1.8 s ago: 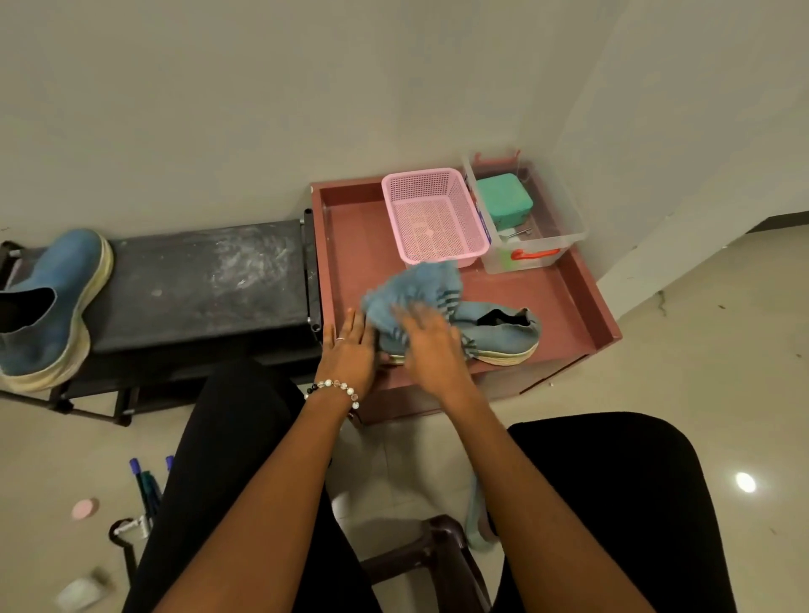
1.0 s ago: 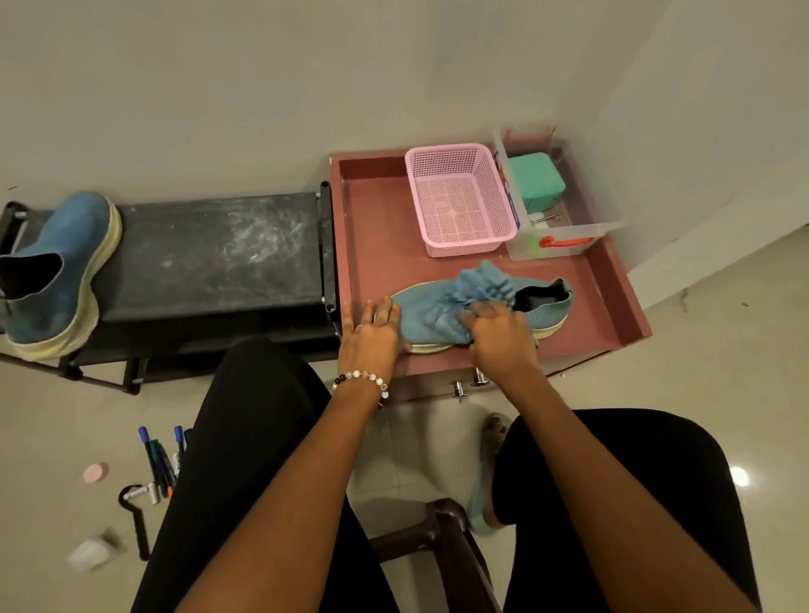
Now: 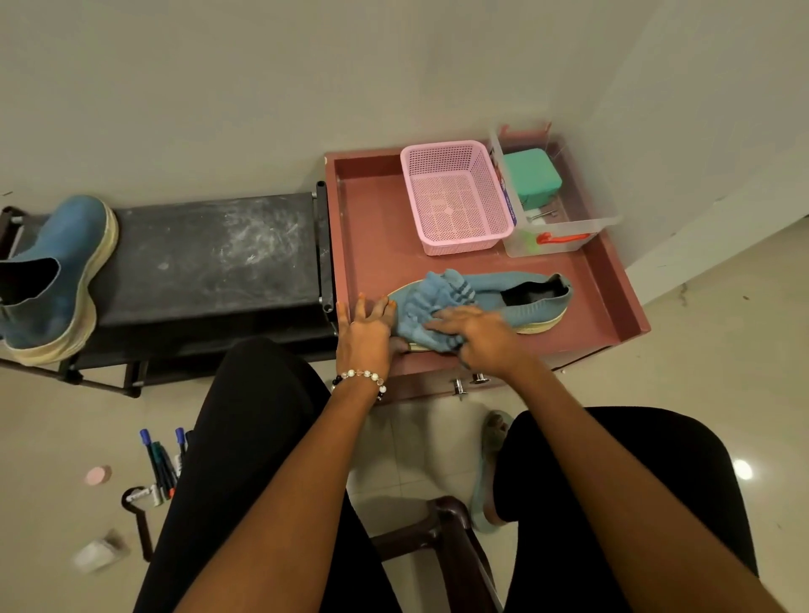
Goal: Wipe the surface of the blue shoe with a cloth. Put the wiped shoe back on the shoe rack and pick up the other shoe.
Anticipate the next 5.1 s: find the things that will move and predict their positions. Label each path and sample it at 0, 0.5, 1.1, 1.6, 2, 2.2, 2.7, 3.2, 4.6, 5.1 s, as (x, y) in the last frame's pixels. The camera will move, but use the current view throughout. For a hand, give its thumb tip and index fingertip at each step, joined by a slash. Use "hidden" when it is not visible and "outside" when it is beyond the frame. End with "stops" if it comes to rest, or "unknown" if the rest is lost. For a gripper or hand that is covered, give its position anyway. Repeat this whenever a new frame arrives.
blue slip-on shoe: (480, 303) (485, 302) (480, 302) (486, 310) (486, 310) (487, 312) (485, 304) (471, 323) (184, 262) (192, 263)
blue striped cloth: (434, 306) (438, 304) (467, 354) (474, 382) (558, 385) (631, 336) (574, 310) (597, 293) stops
left hand: (404, 335)/(392, 294) (405, 333)/(393, 293) (400, 339)/(397, 292) (475, 359)/(449, 310) (442, 345)/(438, 335) (425, 326)/(428, 318) (423, 313)/(428, 306) (429, 330)/(424, 350) (122, 257)/(139, 286) (0, 286)/outside
right hand: (462, 345)/(431, 323) (449, 350)/(426, 319) (491, 357)/(467, 321) (487, 353)/(472, 343) (573, 382)/(568, 361) (673, 333)/(664, 327) (567, 251)/(576, 241) (555, 315)/(549, 310) (200, 265)/(193, 281) (54, 285)/(45, 274)

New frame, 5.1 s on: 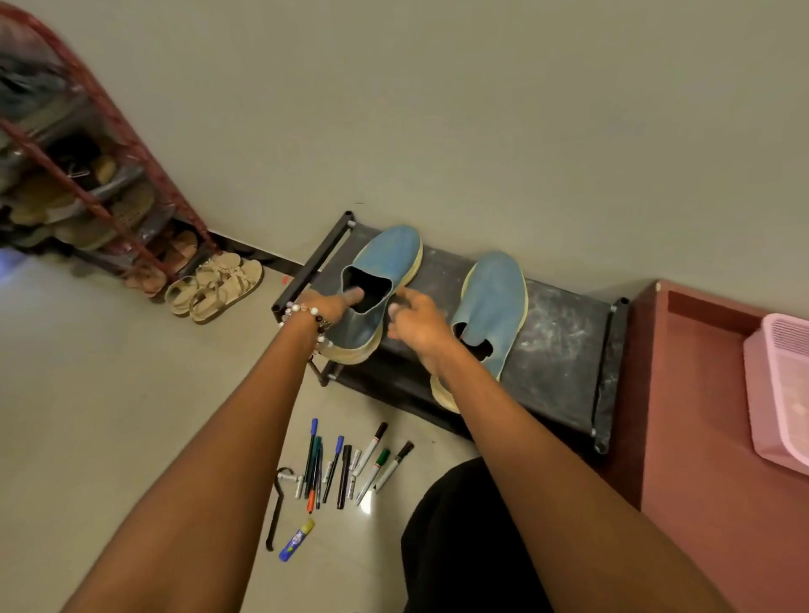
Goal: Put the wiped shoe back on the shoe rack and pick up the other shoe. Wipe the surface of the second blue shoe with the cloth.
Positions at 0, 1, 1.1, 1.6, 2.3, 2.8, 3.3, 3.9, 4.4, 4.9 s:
blue slip-on shoe: (373, 291) (771, 452) outside outside outside outside outside outside outside outside
left hand: (357, 292)/(319, 305) (659, 433)/(656, 472) (727, 482)/(712, 513) (776, 517)/(775, 509) outside outside outside outside (794, 584)/(777, 533) (765, 566)/(771, 478)
right hand: (388, 308)/(381, 292) outside outside outside outside outside outside outside outside outside

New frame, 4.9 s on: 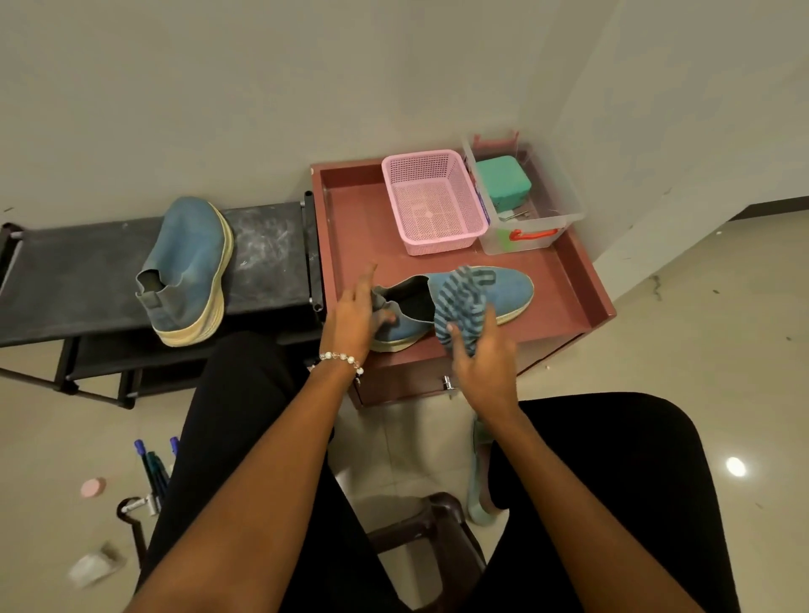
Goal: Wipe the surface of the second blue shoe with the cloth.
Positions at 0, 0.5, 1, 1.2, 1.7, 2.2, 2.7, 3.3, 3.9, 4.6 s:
blue striped cloth: (461, 307) (420, 312) (470, 302) (401, 324) (397, 338) (422, 338) (432, 334) (415, 335) (398, 338) (447, 339)
left hand: (391, 315)/(373, 262) (371, 328)/(390, 291) (389, 356)/(384, 277) (372, 332)/(368, 297) (366, 321)/(383, 276) (381, 348)/(383, 278) (384, 352)/(384, 278) (370, 316)/(384, 274) (371, 319)/(384, 274) (370, 328)/(384, 274)
right hand: (455, 328)/(469, 302) (442, 333)/(434, 304) (469, 304)/(473, 298) (391, 361)/(384, 307) (398, 376)/(395, 336) (440, 373)/(425, 334) (427, 369)/(422, 337) (388, 349)/(390, 313) (408, 366)/(392, 328) (412, 350)/(409, 328)

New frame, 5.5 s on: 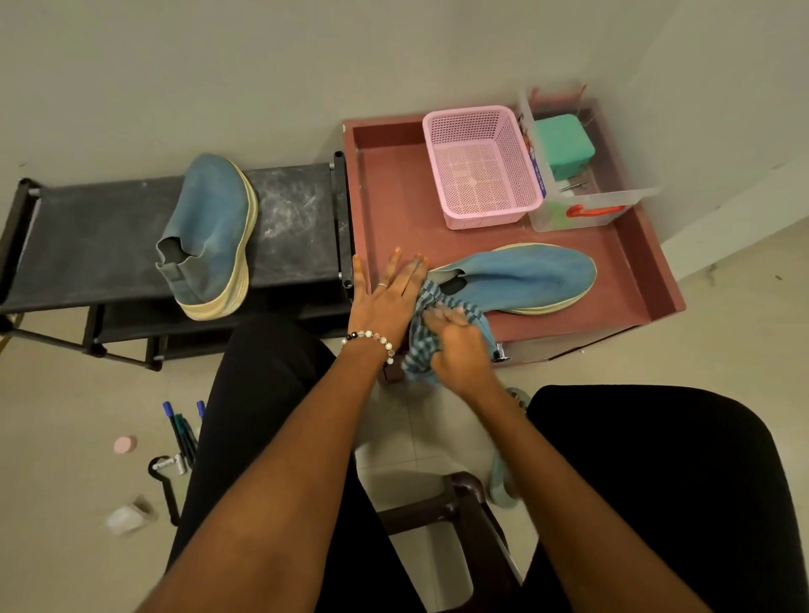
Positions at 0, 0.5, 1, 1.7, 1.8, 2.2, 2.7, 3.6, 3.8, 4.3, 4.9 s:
blue striped cloth: (442, 324) (444, 300) (511, 307) (474, 324) (503, 319) (469, 318) (497, 321) (505, 316) (447, 317) (467, 305) (522, 310)
left hand: (393, 295)/(425, 249) (423, 306)/(425, 258) (423, 347)/(419, 255) (422, 345)/(421, 254) (423, 347)/(422, 255) (395, 302)/(423, 249) (402, 320)/(423, 252) (415, 336)/(422, 252) (400, 307)/(423, 249) (416, 341)/(423, 254) (423, 344)/(422, 253)
right hand: (443, 348)/(423, 311) (425, 348)/(425, 279) (527, 338)/(507, 295) (502, 363)/(464, 319) (505, 345)/(492, 299) (435, 338)/(434, 309) (446, 336)/(458, 305) (459, 333)/(464, 304) (446, 347)/(435, 309) (469, 332)/(462, 296) (497, 346)/(508, 308)

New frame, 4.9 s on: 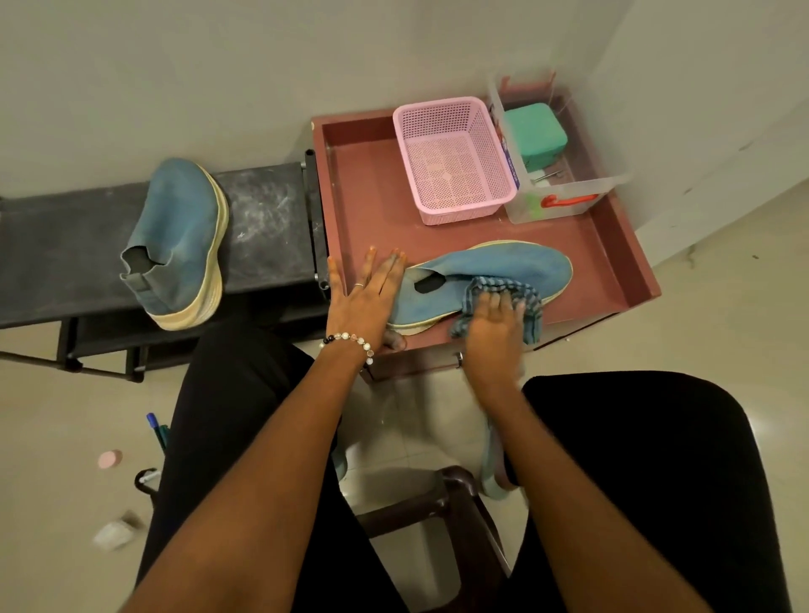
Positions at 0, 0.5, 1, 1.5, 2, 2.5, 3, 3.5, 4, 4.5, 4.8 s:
blue striped cloth: (501, 303) (517, 314) (559, 287) (524, 282) (496, 305) (501, 308) (505, 302) (523, 292) (531, 303) (539, 310) (500, 308)
left hand: (403, 343)/(397, 251) (402, 345)/(398, 250) (420, 301)/(430, 251) (456, 324)/(445, 255) (457, 326)/(448, 257) (460, 330)/(448, 256) stops
right hand: (477, 342)/(487, 302) (475, 328)/(487, 287) (587, 301)/(583, 261) (513, 320)/(503, 268) (503, 326)/(479, 278) (524, 329)/(490, 284) (523, 322)/(504, 281) (518, 321)/(515, 286) (508, 317)/(509, 288) (499, 317)/(507, 285) (509, 342)/(493, 297)

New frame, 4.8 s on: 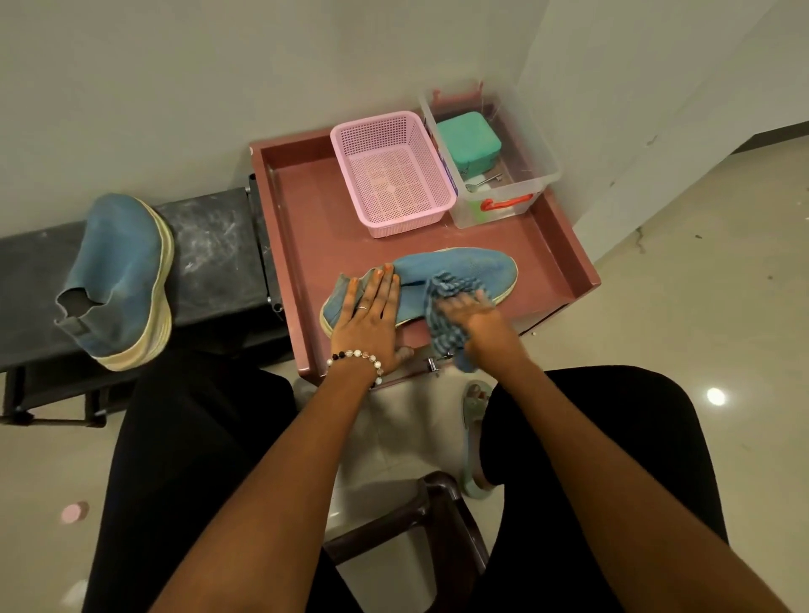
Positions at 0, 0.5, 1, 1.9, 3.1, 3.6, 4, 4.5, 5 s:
blue striped cloth: (451, 312) (465, 307) (485, 293) (476, 298) (466, 312) (465, 324) (496, 313) (494, 318) (488, 323)
left hand: (415, 340)/(393, 269) (415, 342)/(393, 269) (414, 343)/(393, 269) (412, 346)/(391, 272) (407, 333)/(390, 268) (400, 322)/(391, 267) (410, 338)/(391, 267) (408, 333)/(391, 267) (405, 333)/(390, 267)
right hand: (463, 344)/(444, 302) (479, 350)/(460, 315) (492, 335)/(473, 305) (484, 342)/(467, 309) (438, 325)/(447, 301) (423, 333)/(428, 309) (458, 323)/(455, 300) (449, 328)/(458, 297) (436, 316)/(447, 294)

